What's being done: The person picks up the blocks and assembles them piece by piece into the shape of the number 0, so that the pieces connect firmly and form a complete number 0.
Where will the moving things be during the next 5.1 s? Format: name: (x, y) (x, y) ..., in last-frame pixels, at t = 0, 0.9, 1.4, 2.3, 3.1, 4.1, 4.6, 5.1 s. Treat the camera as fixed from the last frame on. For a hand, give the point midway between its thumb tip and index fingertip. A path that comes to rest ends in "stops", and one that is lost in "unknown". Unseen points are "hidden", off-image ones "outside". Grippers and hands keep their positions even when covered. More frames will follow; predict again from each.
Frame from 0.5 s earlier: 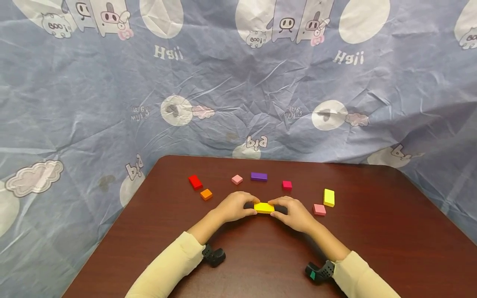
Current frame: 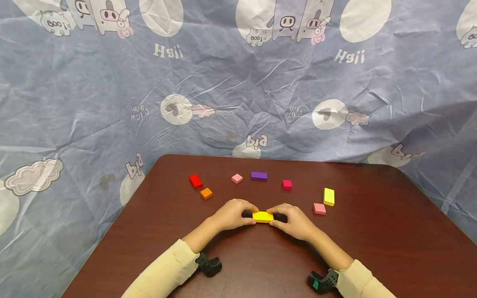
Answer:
pink square block: (319, 209) (319, 209) (319, 209) (319, 207) (306, 206) (284, 212) (279, 213) (278, 214)
right hand: (273, 218) (275, 221) (309, 203) (321, 209) (309, 205) (287, 212) (282, 213) (281, 215)

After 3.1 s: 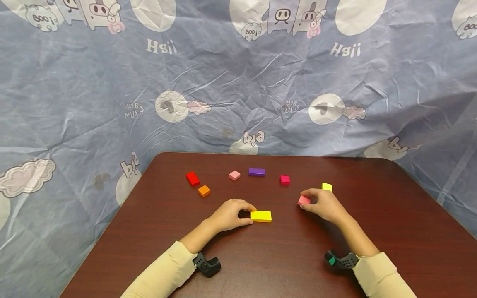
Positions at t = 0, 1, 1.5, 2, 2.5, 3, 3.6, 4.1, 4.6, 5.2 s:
pink square block: (304, 201) (282, 208) (277, 209) (276, 210) stops
orange square block: (204, 191) (204, 191) (204, 191) (204, 191) (204, 191) (204, 191) (204, 190) (206, 190) (216, 190) (234, 199)
right hand: (307, 201) (285, 207) (280, 209) (279, 211) (273, 214) stops

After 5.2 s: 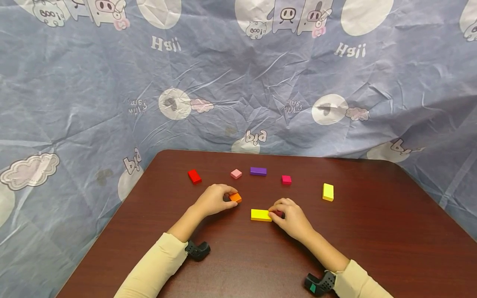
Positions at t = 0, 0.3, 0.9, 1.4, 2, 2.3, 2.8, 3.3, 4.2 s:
orange square block: (236, 198) (241, 203) (244, 207) stops
left hand: (242, 199) (248, 204) (251, 208) (258, 210) stops
right hand: (274, 214) (274, 214) (274, 214) (274, 214) (274, 215) (278, 209) (306, 191) (330, 186) (331, 191)

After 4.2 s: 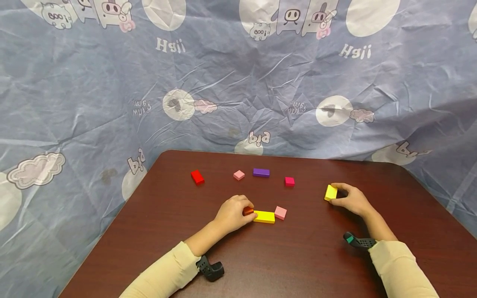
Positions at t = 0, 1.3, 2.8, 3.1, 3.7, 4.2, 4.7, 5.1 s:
yellow rectangular block: (331, 194) (287, 194) (280, 199) stops
left hand: (260, 213) (260, 213) (260, 213) (260, 213) (260, 213) (252, 200) (215, 175) (202, 176)
right hand: (335, 193) (292, 195) (286, 197) (286, 199) (285, 206) stops

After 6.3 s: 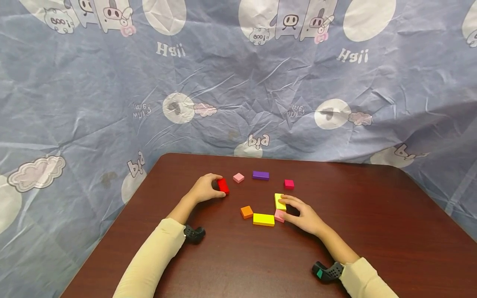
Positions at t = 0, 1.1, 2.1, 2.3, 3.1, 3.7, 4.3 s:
red rectangular block: (223, 186) (243, 197) stops
left hand: (229, 186) (249, 197) (253, 197) (254, 201) stops
right hand: (285, 208) (285, 209) (285, 208) (285, 209) (285, 207) (296, 181) (295, 183)

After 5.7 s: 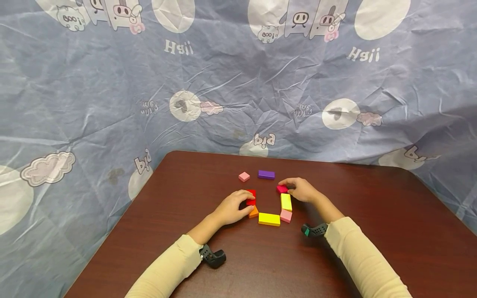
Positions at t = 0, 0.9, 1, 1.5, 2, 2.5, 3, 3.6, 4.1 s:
pink square block: (244, 176) (244, 176) (244, 176) (244, 176) (244, 176) (244, 176) (245, 176) (252, 178) (256, 184)
left hand: (260, 204) (260, 204) (260, 204) (260, 203) (260, 201) (253, 179) (251, 175) (257, 177) (260, 184)

